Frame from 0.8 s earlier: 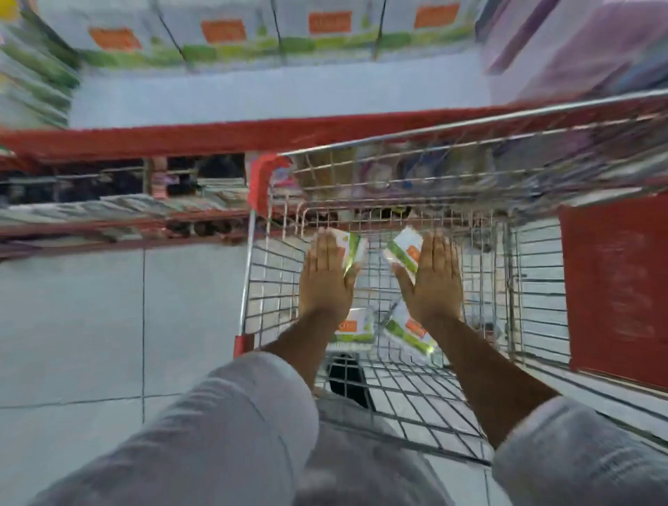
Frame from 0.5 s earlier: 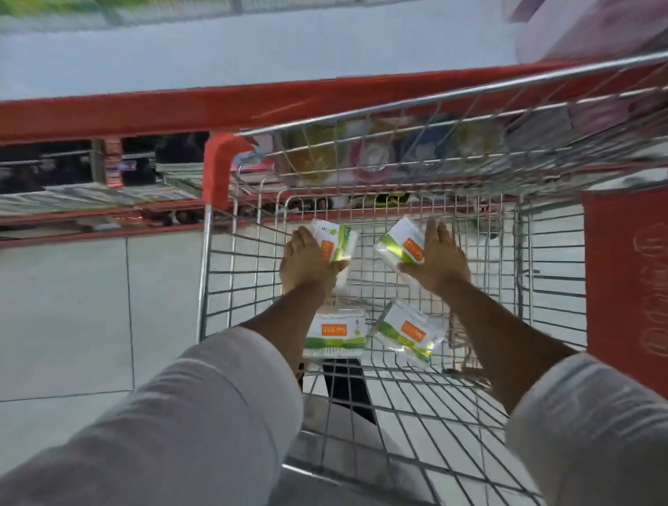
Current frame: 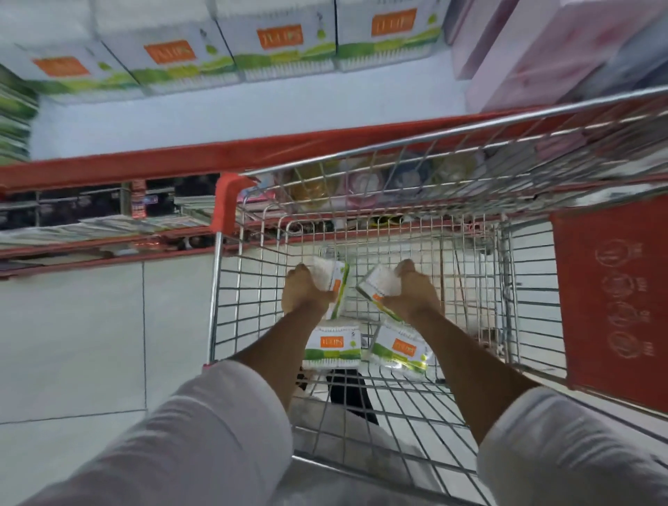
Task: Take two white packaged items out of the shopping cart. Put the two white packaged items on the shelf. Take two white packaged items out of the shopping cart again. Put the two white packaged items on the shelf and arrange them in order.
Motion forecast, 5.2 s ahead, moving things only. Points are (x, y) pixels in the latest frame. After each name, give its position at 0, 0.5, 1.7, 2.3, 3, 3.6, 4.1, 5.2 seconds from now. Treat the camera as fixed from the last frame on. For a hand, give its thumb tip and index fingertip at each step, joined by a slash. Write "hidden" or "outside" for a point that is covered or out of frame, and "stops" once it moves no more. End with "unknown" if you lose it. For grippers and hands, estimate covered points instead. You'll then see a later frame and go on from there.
white cotton swab pack with orange and green label: (328, 286) (273, 231) (90, 111) (70, 119) (70, 119) (70, 119) (70, 119) (59, 112)
white cotton swab pack with orange and green label: (382, 289) (366, 252) (155, 100) (173, 100) (173, 100) (173, 100) (173, 100) (165, 92)
white cotton swab pack with orange and green label: (332, 345) (332, 345) (332, 345) (332, 345) (346, 348) (334, 266) (322, 50) (302, 83)
white cotton swab pack with orange and green label: (402, 348) (402, 348) (402, 348) (402, 348) (388, 350) (422, 263) (427, 19) (419, 58)
left hand: (339, 292)/(306, 276) (268, 258)/(264, 206) (65, 120)/(25, 33) (335, 329)/(329, 272) (323, 348)/(327, 321) (314, 277)/(319, 229) (269, 74)/outside (10, 82)/(86, 125)
right hand: (381, 301)/(400, 275) (377, 272)/(371, 237) (152, 100)/(119, 11) (361, 318)/(384, 270) (396, 358)/(396, 327) (441, 278)/(427, 238) (478, 27)/outside (117, 50)/(162, 84)

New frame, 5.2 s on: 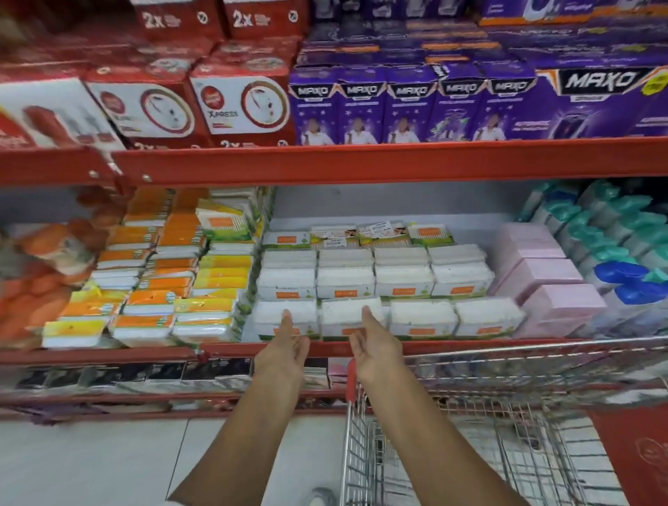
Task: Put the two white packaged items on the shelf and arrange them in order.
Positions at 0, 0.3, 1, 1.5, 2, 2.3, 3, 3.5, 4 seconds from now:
white cotton swab pack with orange and green label: (284, 319) (287, 316) (286, 304) stops
white cotton swab pack with orange and green label: (351, 317) (351, 312) (347, 303) stops
white cotton swab pack with orange and green label: (423, 319) (423, 319) (423, 319) (423, 316) (412, 307) (412, 304) stops
white cotton swab pack with orange and green label: (488, 316) (488, 316) (488, 316) (487, 314) (476, 302) (475, 300) (470, 296) stops
left hand: (287, 311)/(297, 327) (294, 302)/(294, 320) (299, 293)/(300, 314) (428, 300)/(427, 327) (417, 291)/(413, 311) (421, 286)/(415, 310) (303, 314)/(300, 249) (353, 314)/(348, 246) (404, 317)/(389, 244)
right hand: (357, 308)/(357, 317) (351, 313)/(356, 313) (347, 296)/(347, 307) (495, 301)/(491, 305) (474, 302)/(474, 307) (467, 293)/(475, 295) (348, 316)/(344, 249) (405, 321)/(396, 246) (449, 319)/(439, 242)

